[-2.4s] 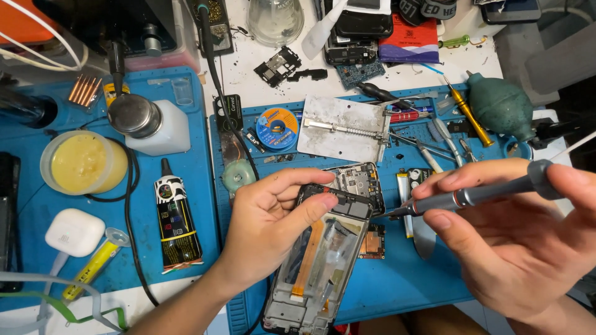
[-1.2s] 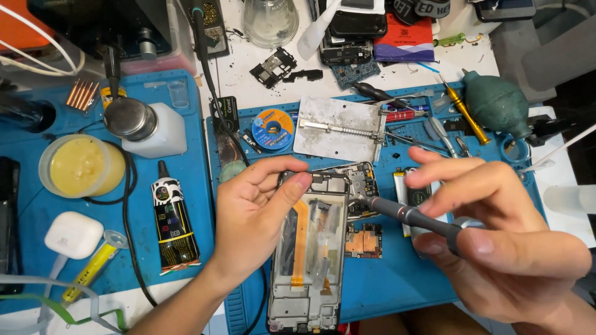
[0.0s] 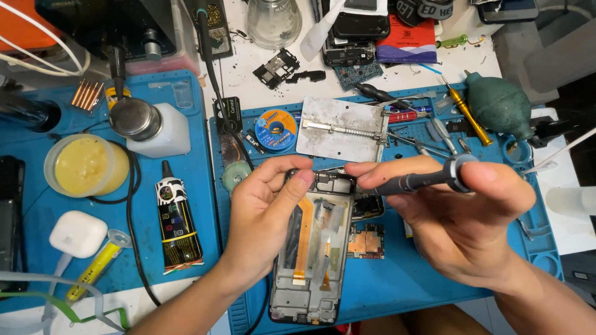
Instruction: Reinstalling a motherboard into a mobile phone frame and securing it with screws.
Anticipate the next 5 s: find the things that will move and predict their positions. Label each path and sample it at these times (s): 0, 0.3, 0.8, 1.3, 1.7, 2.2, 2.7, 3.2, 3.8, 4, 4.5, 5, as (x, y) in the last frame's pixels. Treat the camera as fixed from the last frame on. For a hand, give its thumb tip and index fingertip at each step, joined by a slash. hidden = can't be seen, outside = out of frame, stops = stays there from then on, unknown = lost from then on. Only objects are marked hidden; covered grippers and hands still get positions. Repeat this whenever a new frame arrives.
phone frame with orange flex cable: (312, 248) (309, 247) (308, 242) (309, 247) (289, 234) (249, 212) (252, 212) (252, 212) (291, 250) (298, 265) stops
grey precision screwdriver: (417, 181) (408, 181) (411, 215) (411, 234) (425, 208) (365, 186) (382, 177) (384, 179) (441, 166) (444, 174) (445, 179) (441, 182)
left hand: (308, 176)/(311, 163) (300, 164)/(330, 163) (278, 154)/(334, 164) (292, 161)/(344, 174) (261, 142)/(318, 154) (200, 115)/(261, 124) (209, 114)/(266, 127) (211, 114)/(269, 128) (326, 200)/(330, 194) (350, 225)/(353, 215) (354, 237)/(352, 224) (351, 232)/(347, 224)
right hand: (408, 196)/(463, 167) (394, 197)/(450, 176) (423, 223)/(391, 196) (391, 235)/(409, 213) (407, 204)/(406, 187) (364, 209)/(388, 163) (379, 195)/(405, 150) (383, 198)/(406, 152) (429, 192)/(496, 128) (432, 201)/(508, 131) (432, 204)/(512, 134) (428, 208)/(506, 141)

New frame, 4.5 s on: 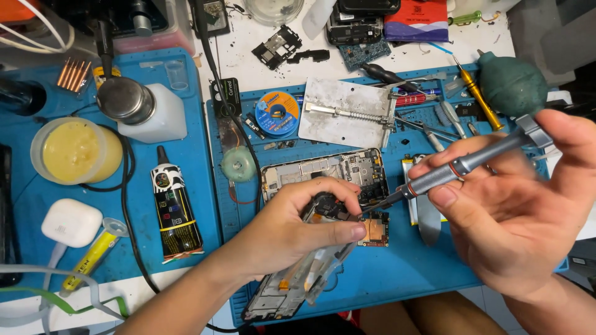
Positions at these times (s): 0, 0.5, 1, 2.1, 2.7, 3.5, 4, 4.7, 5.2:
grey precision screwdriver: (461, 167) (456, 171) (450, 182) (422, 220) (406, 208) (383, 213) (383, 234) (378, 228) (476, 173)
left hand: (361, 228)/(358, 214) (359, 222)/(353, 214) (357, 217)/(352, 212) (328, 176)/(358, 197) (329, 173)/(363, 200) (312, 157)/(347, 187) (318, 160)/(347, 197) (318, 163)/(350, 195) (313, 157)/(370, 183)
right hand: (445, 194)/(539, 118) (440, 197)/(533, 126) (426, 207)/(528, 141) (439, 225)/(418, 201) (388, 223)/(397, 196) (394, 239)/(390, 174) (409, 249)/(352, 211) (356, 228)/(371, 207) (483, 171)/(566, 81)

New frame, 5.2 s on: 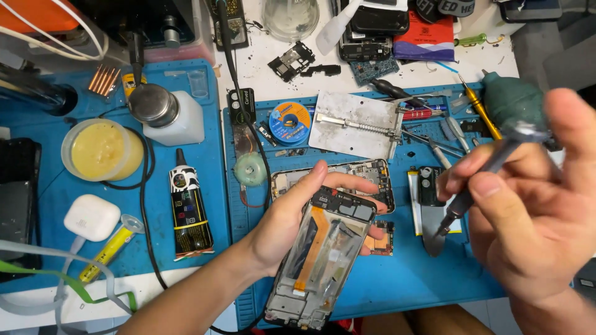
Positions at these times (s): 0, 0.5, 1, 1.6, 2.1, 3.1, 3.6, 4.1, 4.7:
grey precision screwdriver: (480, 181) (427, 189) (421, 195) (449, 189) (424, 210) (406, 222) (435, 220) (420, 231) (448, 223)
left hand: (325, 161)/(378, 188) (323, 166)/(382, 194) (327, 167)/(398, 198) (314, 160)/(386, 181) (313, 160)/(381, 179) (308, 165)/(378, 174) (307, 165)/(379, 175) (308, 164)/(380, 175) (305, 160)/(380, 174)
right hand: (486, 179)/(563, 98) (393, 198)/(390, 190) (379, 209)/(391, 197) (414, 193)/(402, 185) (400, 213)/(405, 213) (400, 223)/(404, 214) (413, 217)/(422, 224) (406, 229)/(398, 215) (430, 213)/(421, 213)

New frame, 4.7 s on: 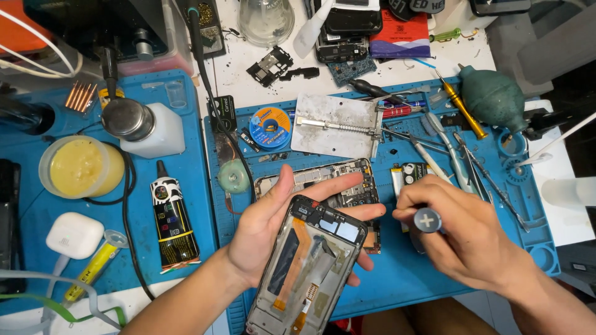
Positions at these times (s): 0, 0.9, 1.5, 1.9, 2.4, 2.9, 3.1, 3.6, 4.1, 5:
phone frame with orange flex cable: (305, 272) (305, 274) (305, 275) (310, 261) (321, 249) (328, 253) (323, 262) (304, 273) (276, 272) (298, 272)
grey precision screwdriver: (427, 221) (442, 212) (470, 190) (525, 172) (526, 185) (517, 183) (518, 185) (510, 182) stops
left hand: (287, 166)/(363, 175) (287, 168)/(363, 177) (280, 172)/(359, 175) (288, 166)/(349, 165) (306, 163)/(351, 169) (316, 175)/(354, 169) (311, 183)/(356, 171) (290, 197)/(350, 169) (238, 203)/(323, 146) (292, 202)/(356, 170)
right hand: (412, 212)/(403, 212) (413, 199)/(449, 223) (436, 189)/(432, 199) (528, 181)/(507, 183) (525, 196)/(517, 168) (511, 184)/(518, 172) (508, 185)/(517, 175) (357, 213)/(353, 207) (387, 192)/(365, 192) (365, 226)/(361, 211)

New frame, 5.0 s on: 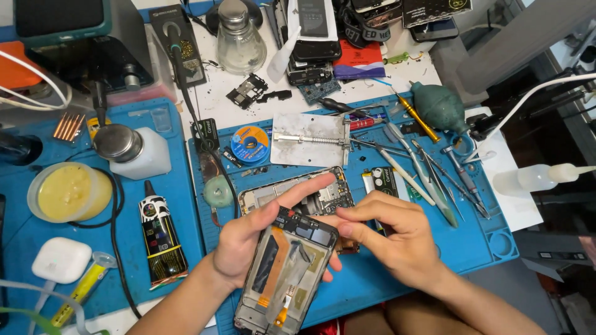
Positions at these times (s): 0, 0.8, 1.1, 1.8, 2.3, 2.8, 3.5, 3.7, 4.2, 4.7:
phone frame with orange flex cable: (285, 273) (289, 276) (285, 269) (280, 265) (282, 272) (280, 270) (289, 271) (288, 261) (274, 242) (270, 239)
left hand: (275, 208)/(331, 178) (289, 211)/(338, 187) (274, 200)/(327, 174) (261, 193)/(322, 169) (261, 198)/(328, 176) (257, 194)/(326, 174) (289, 201)/(323, 176) (284, 198)/(309, 168) (241, 173)/(274, 151) (216, 157)/(268, 149)
right hand: (342, 227)/(338, 214) (335, 214)/(353, 225) (336, 209)/(357, 222) (366, 198)/(367, 190) (352, 212)/(347, 215) (351, 231)/(349, 219) (322, 237)/(307, 207) (317, 230)/(309, 194) (261, 257)/(268, 254) (293, 246)/(284, 243)

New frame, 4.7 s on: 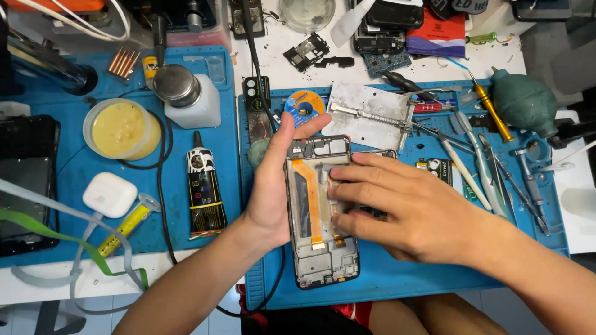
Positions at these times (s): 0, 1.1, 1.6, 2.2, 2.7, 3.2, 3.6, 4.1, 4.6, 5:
phone frame with orange flex cable: (322, 212) (320, 183) (323, 175) (377, 207) (387, 179) (323, 123) (306, 123) (311, 124) (323, 138) (357, 169)
motherboard with copper shield: (384, 230) (384, 230) (384, 230) (384, 230) (384, 230) (384, 230) (376, 223) (376, 230) (400, 223) (404, 134)
left hand: (284, 117)/(332, 117) (332, 157)/(317, 112) (326, 145)/(316, 127) (376, 231)/(377, 177) (367, 203)/(376, 163) (335, 166)/(322, 112) (317, 166)/(307, 116) (326, 163)/(313, 112) (332, 158)/(327, 119) (361, 176)/(366, 152)
right hand: (352, 224)/(341, 219) (342, 184)/(354, 140) (357, 173)/(346, 160) (381, 186)/(379, 185) (388, 145)/(385, 119) (416, 191)/(411, 186) (397, 247)/(397, 204) (398, 240)/(402, 223) (431, 230)/(411, 210) (433, 147)/(439, 120)

